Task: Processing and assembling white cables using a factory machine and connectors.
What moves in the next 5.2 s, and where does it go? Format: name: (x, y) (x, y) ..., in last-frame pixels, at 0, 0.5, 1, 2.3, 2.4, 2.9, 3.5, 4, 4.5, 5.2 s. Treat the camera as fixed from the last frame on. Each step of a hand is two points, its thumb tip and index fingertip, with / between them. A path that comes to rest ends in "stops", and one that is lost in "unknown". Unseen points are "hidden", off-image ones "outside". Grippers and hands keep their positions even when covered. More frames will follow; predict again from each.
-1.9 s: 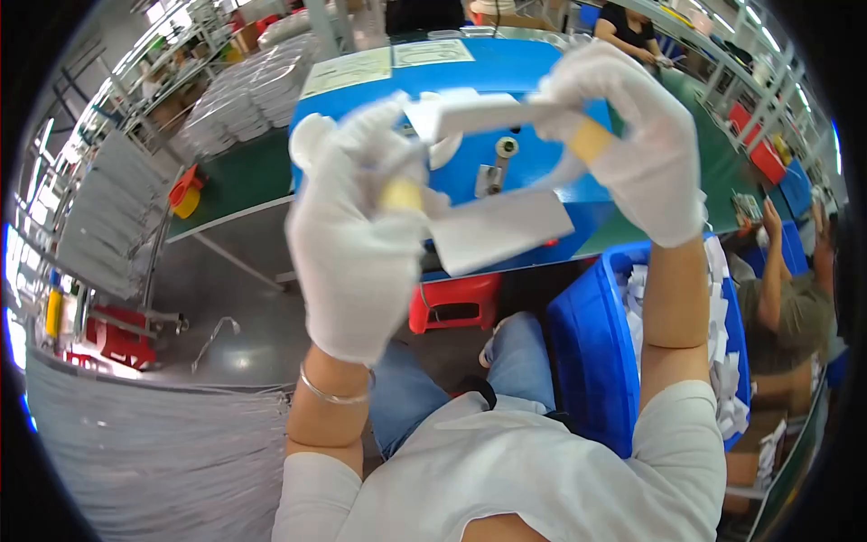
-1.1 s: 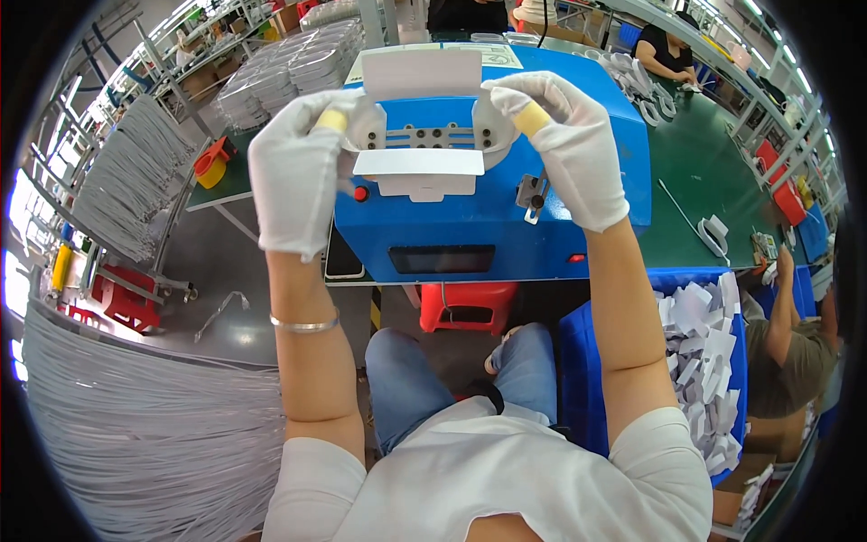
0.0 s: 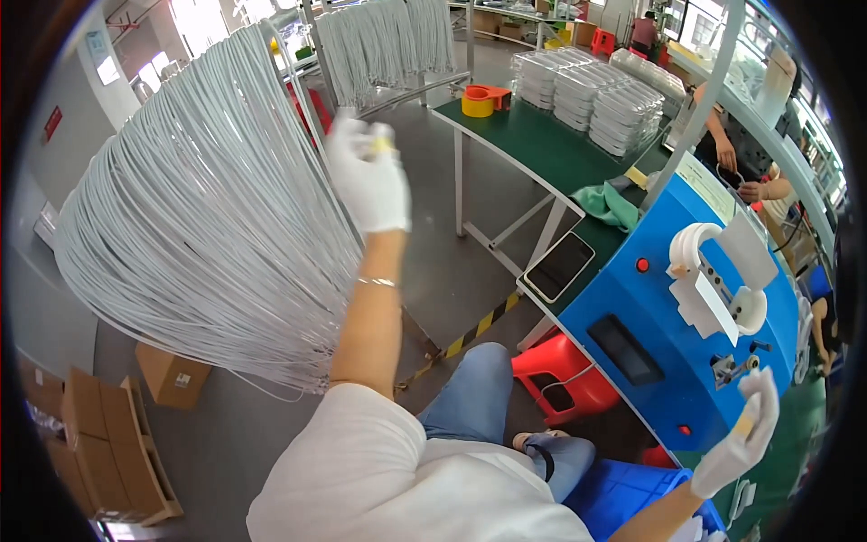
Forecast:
white cable: hidden (411, 104) (585, 352) (635, 372) (632, 374) (657, 408) (649, 448) (684, 482) (742, 420) (720, 321)
left hand: (389, 127)/(360, 115) (418, 118)/(447, 130) (639, 400)/(657, 359) (668, 229)/(662, 227) (667, 231)/(660, 233) (663, 245)/(656, 229) (568, 298)/(579, 280) (576, 429)/(579, 428) (544, 460)/(557, 452) (622, 427)/(652, 417)
right hand: (757, 397)/(766, 373) (673, 375)/(664, 360) (702, 414)/(674, 396) (732, 435)/(728, 434) (735, 434)/(730, 434) (791, 382)/(787, 383) (780, 418)/(775, 420) (764, 430)/(755, 436) (751, 419)/(735, 430) (757, 376)/(756, 372)

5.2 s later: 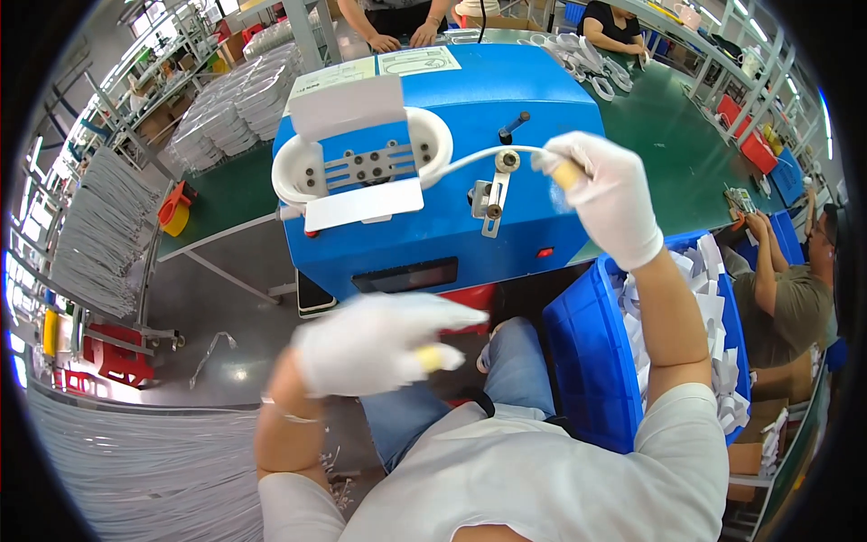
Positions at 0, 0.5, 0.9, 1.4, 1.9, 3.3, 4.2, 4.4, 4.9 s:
white cardboard cable sleeve: (358, 156) (358, 156) (362, 161) (381, 149) (383, 154) (383, 154) (637, 165) stops
white cable: (440, 172) (418, 113) (353, 149) (405, 139) (398, 144) (374, 142) (643, 174) stops
left hand: (451, 364)/(475, 319) (354, 85)/(389, 72) (272, 141)/(289, 131) (326, 131)/(327, 117) (334, 137)/(333, 103) (348, 219)/(385, 196) (354, 325)/(335, 263) (360, 324)/(342, 271) (506, 323)/(511, 296)
right hand: (548, 160)/(542, 159) (385, 48)/(370, 39) (418, 107)/(393, 104) (380, 95)/(381, 94) (379, 106)/(357, 101) (387, 124)/(374, 106) (666, 213)/(667, 204) (675, 261)/(674, 256) (659, 247)/(656, 265)

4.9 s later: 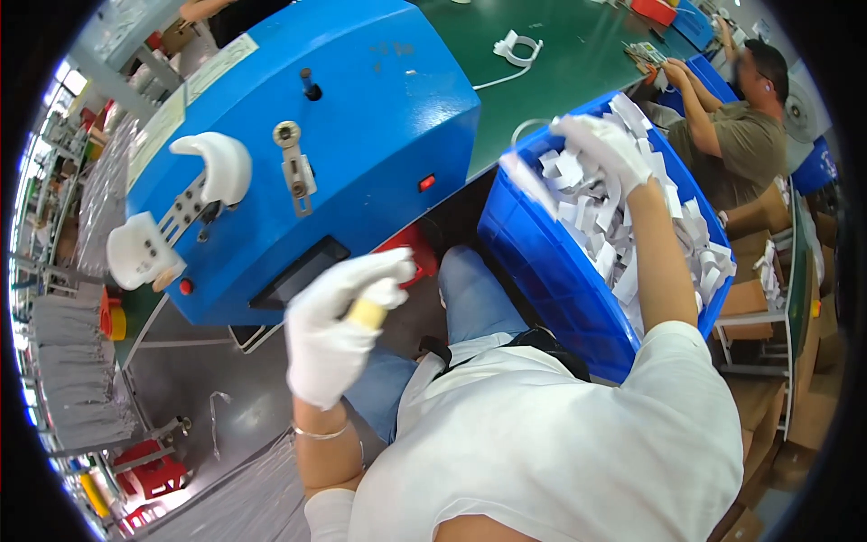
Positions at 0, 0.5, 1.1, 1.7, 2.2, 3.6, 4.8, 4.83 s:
white cardboard cable sleeve: (542, 165) (403, 346) (404, 372) (396, 361) (419, 337) (156, 272) (173, 217) (180, 217)
left hand: (390, 287)/(388, 254) (376, 369)/(372, 353) (382, 387)/(374, 383) (385, 372)/(376, 368) (401, 357)/(400, 336) (137, 281)/(114, 259) (213, 261)/(233, 246) (221, 259)/(242, 247)
right hand: (560, 126)/(566, 145) (427, 315)/(403, 301) (453, 367)/(430, 352) (423, 345)/(419, 337) (440, 320)/(436, 315) (230, 179)/(219, 123) (163, 158)/(164, 146) (174, 148)/(168, 128)

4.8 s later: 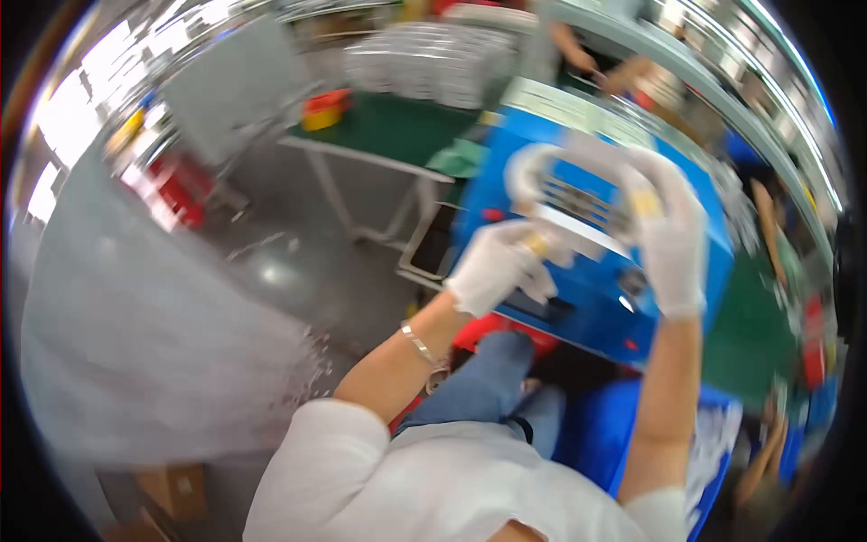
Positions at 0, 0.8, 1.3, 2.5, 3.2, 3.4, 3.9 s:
white cable: hidden (258, 132) (550, 334) (531, 368) (537, 398) (554, 419) (570, 415)
left hand: (546, 239)/(553, 248) (275, 165)/(303, 157) (483, 347)/(502, 324) (513, 183)/(514, 187) (526, 192)/(515, 183) (506, 196)/(486, 159) (479, 272)/(487, 242)
right hand: (636, 178)/(636, 157) (626, 292)/(626, 236) (675, 361)/(632, 334) (688, 379)/(682, 385) (756, 315)/(754, 317) (733, 277)/(732, 281) (751, 306)/(748, 309)

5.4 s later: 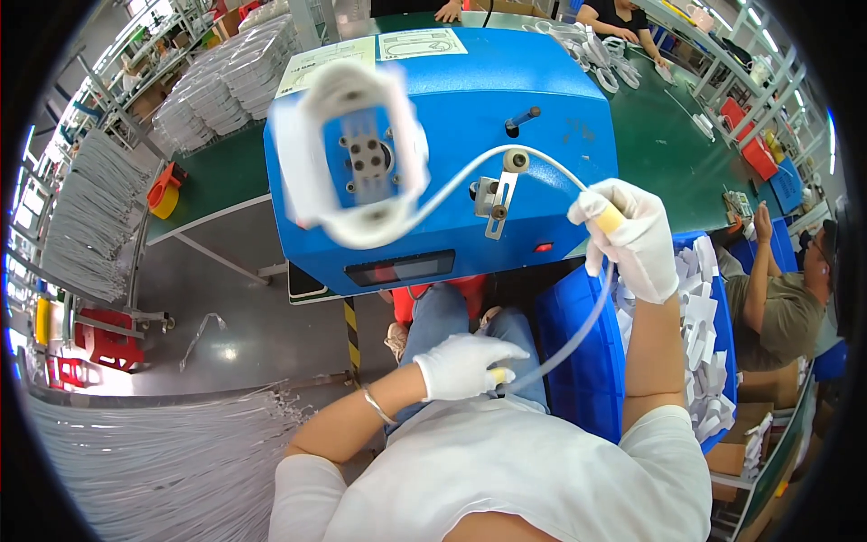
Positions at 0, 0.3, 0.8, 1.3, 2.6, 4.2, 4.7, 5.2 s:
white cardboard cable sleeve: (349, 152) (349, 152) (349, 152) (361, 161) (362, 163) (446, 61) (684, 188) (684, 188)
white cable: (542, 156) (448, 168) (366, 154) (363, 151) (365, 157) (538, 145) (678, 195) (678, 195)
left hand: (506, 376)/(517, 357) (358, 303)/(379, 264) (309, 97)/(326, 82) (302, 128)/(308, 97) (318, 132)/(323, 110) (414, 373)/(323, 158) (389, 333)/(374, 266) (445, 327)/(442, 284)
right hand: (586, 191)/(580, 210) (554, 125)/(561, 125) (406, 28)/(390, 4) (418, 117)/(399, 101) (377, 98)/(368, 91) (499, 31)/(502, 54) (652, 250)/(661, 254) (643, 298)/(642, 291)

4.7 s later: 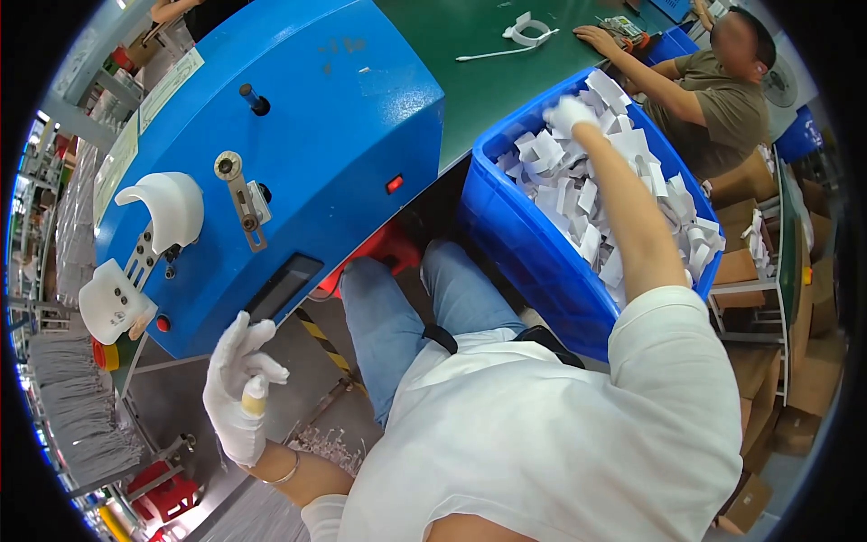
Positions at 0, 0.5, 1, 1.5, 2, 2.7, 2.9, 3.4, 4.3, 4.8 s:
white cardboard cable sleeve: hidden hidden hidden (507, 171) (380, 250) (391, 336) (400, 329) (399, 314) (389, 309) (385, 300)
left hand: (263, 384)/(237, 317) (318, 341)/(303, 292) (342, 320)/(335, 285) (464, 245)/(428, 199) (343, 283)/(320, 263) (366, 348)/(352, 322) (393, 342)/(379, 322) (391, 340)/(386, 323) (387, 338)/(389, 319) (399, 365)/(343, 317)
right hand: (546, 111)/(559, 109) (563, 161)/(559, 156) (594, 156)/(598, 154) (555, 175)/(555, 175) (436, 258)/(434, 252) (431, 324)/(426, 315) (427, 317)/(427, 309) (425, 306)/(425, 298) (433, 299)/(424, 291) (413, 266)/(405, 249)

